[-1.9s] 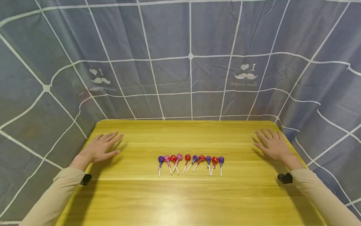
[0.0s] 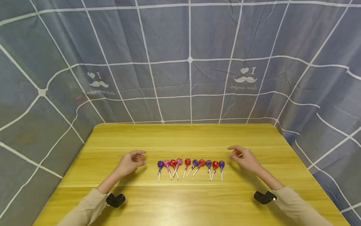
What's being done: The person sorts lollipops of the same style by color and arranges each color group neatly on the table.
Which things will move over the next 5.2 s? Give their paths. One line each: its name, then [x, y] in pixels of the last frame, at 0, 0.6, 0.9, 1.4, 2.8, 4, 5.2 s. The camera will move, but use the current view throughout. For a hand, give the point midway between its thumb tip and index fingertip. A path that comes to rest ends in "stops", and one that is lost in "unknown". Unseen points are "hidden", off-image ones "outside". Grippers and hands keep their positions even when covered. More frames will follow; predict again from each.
purple lollipop: [160, 166] [160, 166] [160, 166] [161, 167] [160, 166] [156, 163] [147, 149]
purple lollipop: [222, 166] [222, 166] [222, 166] [221, 166] [221, 166] [225, 163] [221, 151]
left hand: [144, 158] [155, 161] [158, 161] [160, 163] [159, 163] [156, 160] [147, 147]
right hand: [227, 153] [220, 161] [219, 162] [219, 163] [219, 164] [223, 162] [218, 150]

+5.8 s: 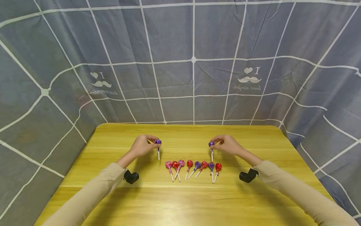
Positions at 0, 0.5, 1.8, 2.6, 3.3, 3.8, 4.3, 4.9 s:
purple lollipop: [159, 145] [161, 138] [173, 128] [177, 127] stops
purple lollipop: [212, 147] [201, 142] [187, 128] [182, 127] stops
left hand: [157, 143] [160, 137] [172, 126] [176, 127] [176, 126] [176, 126] [175, 126] [171, 125]
right hand: [209, 145] [199, 140] [186, 127] [181, 126] [181, 126] [181, 127] [181, 126] [185, 126]

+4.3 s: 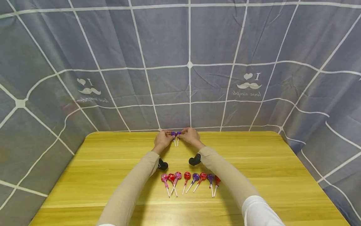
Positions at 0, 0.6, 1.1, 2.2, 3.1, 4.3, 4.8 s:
left hand: [171, 134] [166, 133] [165, 137] [160, 157] [187, 171] [197, 177] [198, 177]
right hand: [177, 134] [182, 134] [187, 134] [193, 155] [208, 170] [207, 176] [207, 177]

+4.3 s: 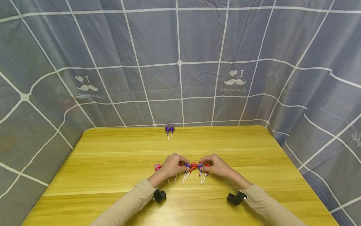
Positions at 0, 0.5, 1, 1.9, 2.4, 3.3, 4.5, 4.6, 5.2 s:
purple lollipop: [187, 168] [188, 168] [188, 168] [187, 167] [185, 162] [176, 152] [178, 136] [178, 136] [181, 130]
purple lollipop: [200, 168] [200, 169] [200, 169] [200, 168] [201, 162] [200, 154] [193, 139] [193, 138] [191, 132]
left hand: [188, 167] [188, 167] [188, 167] [188, 165] [185, 160] [176, 151] [176, 134] [177, 133] [180, 127]
right hand: [198, 166] [197, 167] [197, 168] [197, 166] [199, 161] [197, 154] [191, 137] [192, 136] [189, 129]

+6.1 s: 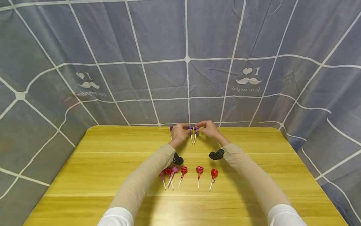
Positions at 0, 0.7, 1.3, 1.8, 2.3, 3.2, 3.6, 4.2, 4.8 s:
left hand: [189, 127] [190, 128] [191, 129] [191, 128] [191, 128] [187, 127] [180, 133] [167, 142] [163, 156]
right hand: [195, 128] [195, 129] [195, 130] [195, 129] [197, 129] [202, 131] [201, 134] [196, 144] [194, 156]

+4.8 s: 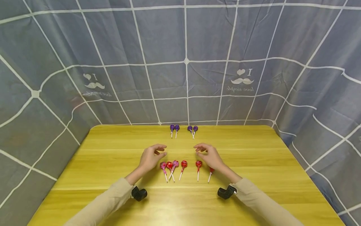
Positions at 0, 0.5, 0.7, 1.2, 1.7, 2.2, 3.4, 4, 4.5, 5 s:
red lollipop: [170, 167] [170, 167] [170, 167] [170, 167] [170, 167] [169, 168] [167, 163] [164, 155] [166, 148] [168, 143]
red lollipop: [199, 166] [199, 166] [199, 166] [199, 166] [198, 166] [198, 166] [199, 162] [197, 156] [191, 148] [184, 142]
left hand: [164, 151] [165, 160] [165, 161] [167, 164] [167, 165] [167, 166] [165, 162] [163, 152] [163, 146] [166, 141]
right hand: [193, 151] [189, 158] [191, 160] [196, 164] [196, 165] [195, 165] [196, 162] [195, 155] [188, 148] [182, 142]

